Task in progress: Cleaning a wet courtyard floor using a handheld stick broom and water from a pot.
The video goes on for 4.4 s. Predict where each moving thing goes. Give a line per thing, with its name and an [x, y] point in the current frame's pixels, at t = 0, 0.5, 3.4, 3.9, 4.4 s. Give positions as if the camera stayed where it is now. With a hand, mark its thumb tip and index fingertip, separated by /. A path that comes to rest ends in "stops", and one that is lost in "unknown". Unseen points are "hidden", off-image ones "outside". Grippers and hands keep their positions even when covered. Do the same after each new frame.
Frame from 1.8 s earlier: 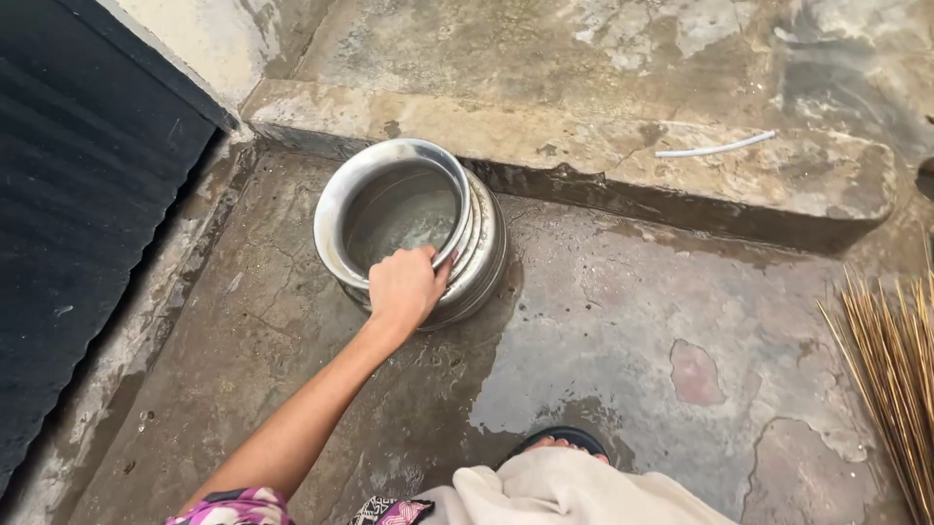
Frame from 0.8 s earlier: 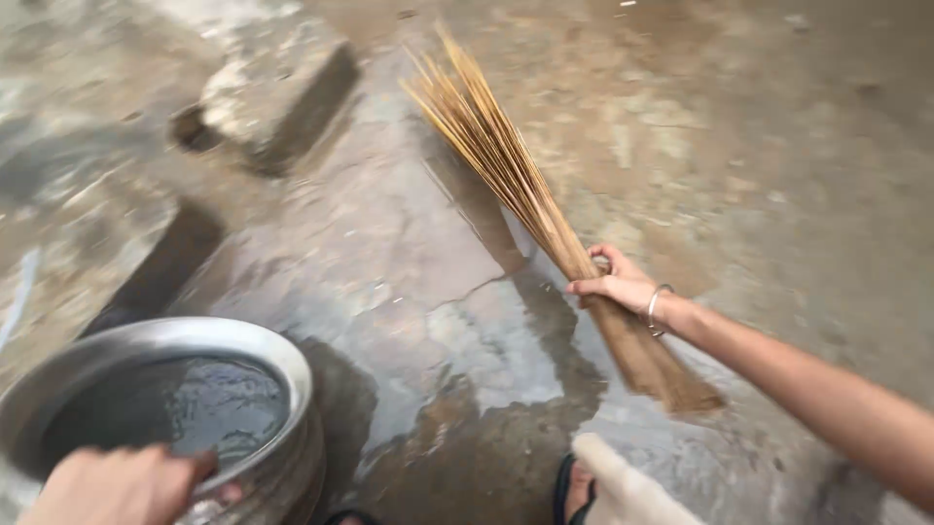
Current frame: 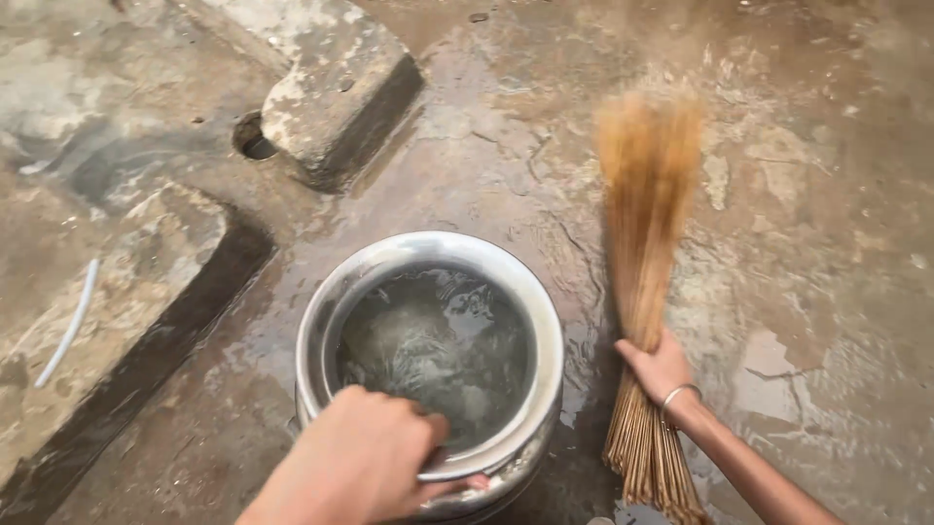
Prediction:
round metal water pot: [429, 375] [401, 426] hidden hidden outside
handheld stick broom: [644, 299] [579, 307] outside outside outside
left hand: [469, 499]/[398, 465] outside/[355, 513] unknown
right hand: [625, 340]/[644, 327] [605, 384]/[627, 341] outside outside outside

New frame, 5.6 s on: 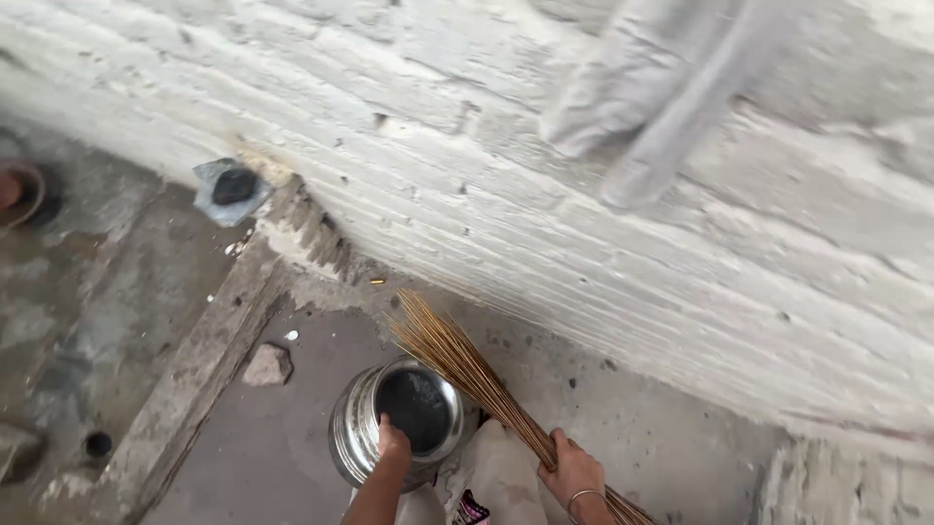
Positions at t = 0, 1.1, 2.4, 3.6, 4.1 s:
round metal water pot: [400, 420] [551, 468] [523, 457] [488, 451] [499, 473]
handheld stick broom: [511, 411] [511, 384] [527, 375] [496, 368] [473, 342]
left hand: [406, 451]/[399, 435] [564, 447]/[576, 475] [554, 456]/[555, 460] [482, 440]/[486, 441] [519, 488]/[524, 487]
right hand: [541, 467]/[554, 441] [544, 389]/[535, 369] [529, 385]/[538, 380] [512, 394]/[518, 379] [495, 364]/[499, 353]

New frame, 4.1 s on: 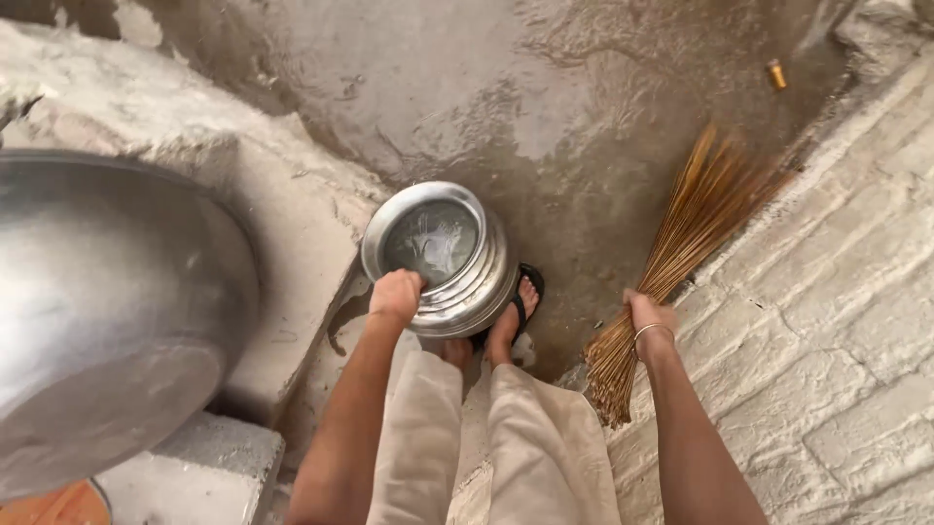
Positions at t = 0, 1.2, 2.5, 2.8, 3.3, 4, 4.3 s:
round metal water pot: [439, 260] [432, 204] [427, 173] [386, 86] [356, 5] [293, 46] [287, 37]
handheld stick broom: [664, 270] [448, 50] outside outside outside outside outside
left hand: [417, 289]/[416, 294] [388, 171]/[402, 153] [474, 175]/[452, 190] [411, 119]/[410, 123] [346, 55]/[346, 57] [369, 32]/[373, 63] outside
right hand: [617, 301]/[629, 306] [483, 113]/[515, 73] outside outside outside outside outside

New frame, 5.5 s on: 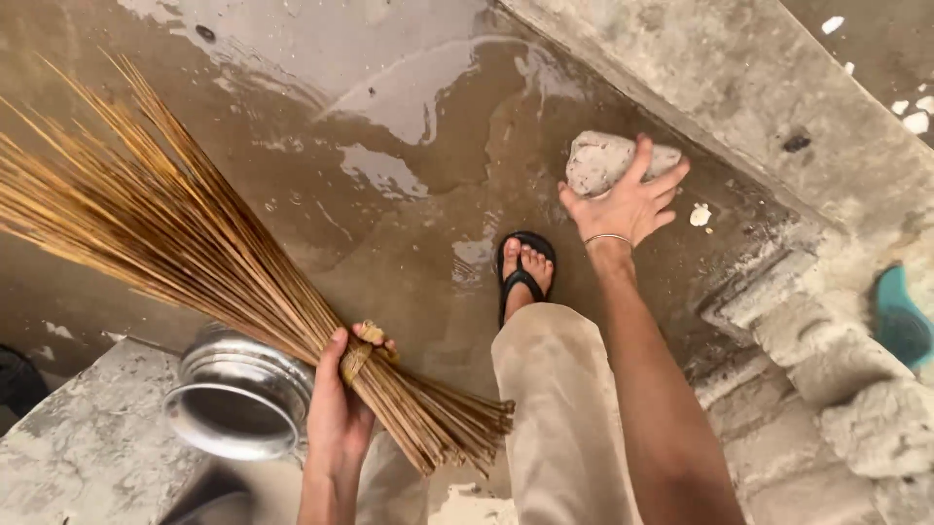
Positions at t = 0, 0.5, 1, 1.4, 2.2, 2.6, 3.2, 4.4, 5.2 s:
handheld stick broom: [255, 292] [365, 296] [255, 352] [114, 492] [227, 512] outside [472, 438] [325, 294] [334, 135]
pale pinkish stone chunk: [616, 162] [745, 60] stops
left hand: [337, 327]/[356, 327] [398, 318]/[412, 330] [314, 353]/[330, 358] [162, 468]/[185, 470] outside outside outside [233, 421]/[253, 398] [159, 436]/[174, 426]
right hand: [566, 186]/[653, 130] [672, 109]/[778, 4] [426, 521]/[425, 476] outside outside outside [461, 446]/[433, 452] [317, 339]/[336, 335] [402, 208]/[427, 176]

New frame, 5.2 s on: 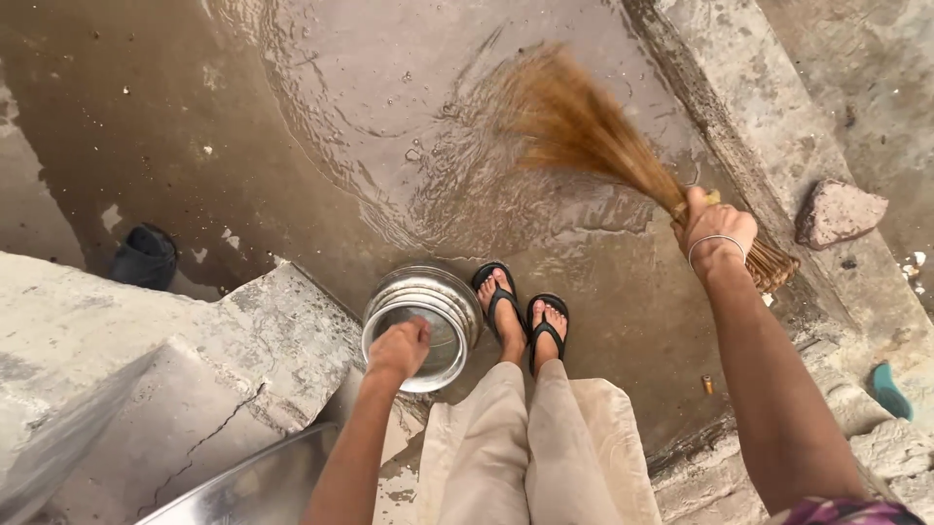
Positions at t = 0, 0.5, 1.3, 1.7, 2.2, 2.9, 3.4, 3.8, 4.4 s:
handheld stick broom: [647, 175] [448, 251] [620, 22] [513, 56] [268, 82] outside outside outside outside
left hand: [427, 326]/[426, 325] [480, 267]/[477, 268] [652, 120]/[643, 139] [542, 90]/[563, 79] [373, 145]/[370, 155] [582, 33]/[554, 27] [258, 108]/[253, 122] [336, 29]/[345, 36] [124, 58]/[131, 70]
right hand: [677, 223]/[698, 211] [517, 284]/[498, 252] [678, 138]/[688, 72] [602, 57]/outside [699, 184]/[709, 197] outside outside outside [491, 1]/[498, 28]

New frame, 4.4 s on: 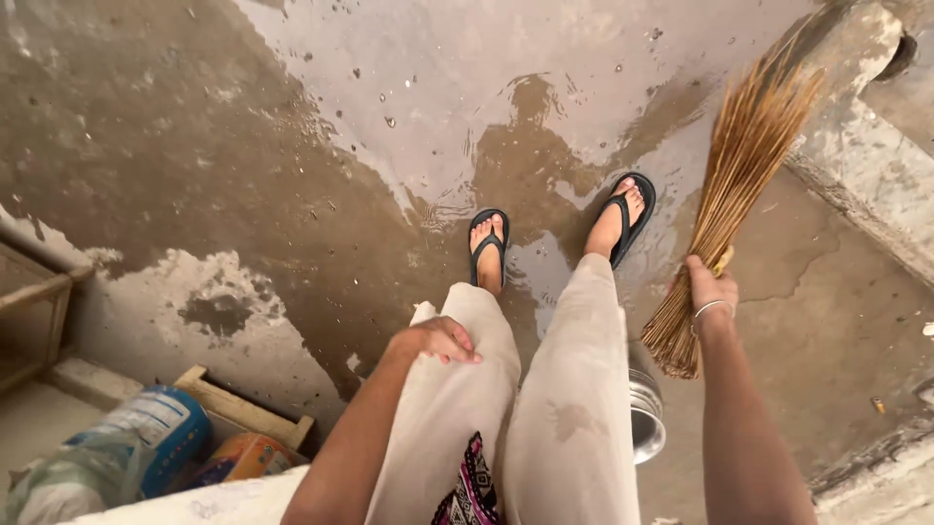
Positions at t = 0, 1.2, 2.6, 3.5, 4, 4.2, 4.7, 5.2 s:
handheld stick broom: [719, 222] [739, 352] [698, 353] [575, 135] [497, 124] [563, 105] [644, 130] outside
right hand: [692, 260]/[694, 266] [687, 350]/[683, 355] [643, 354]/[649, 355] [513, 171]/[535, 162] [529, 168]/[542, 136] [575, 157]/[585, 144] [609, 178]/[631, 171] [571, 180]/[578, 166]

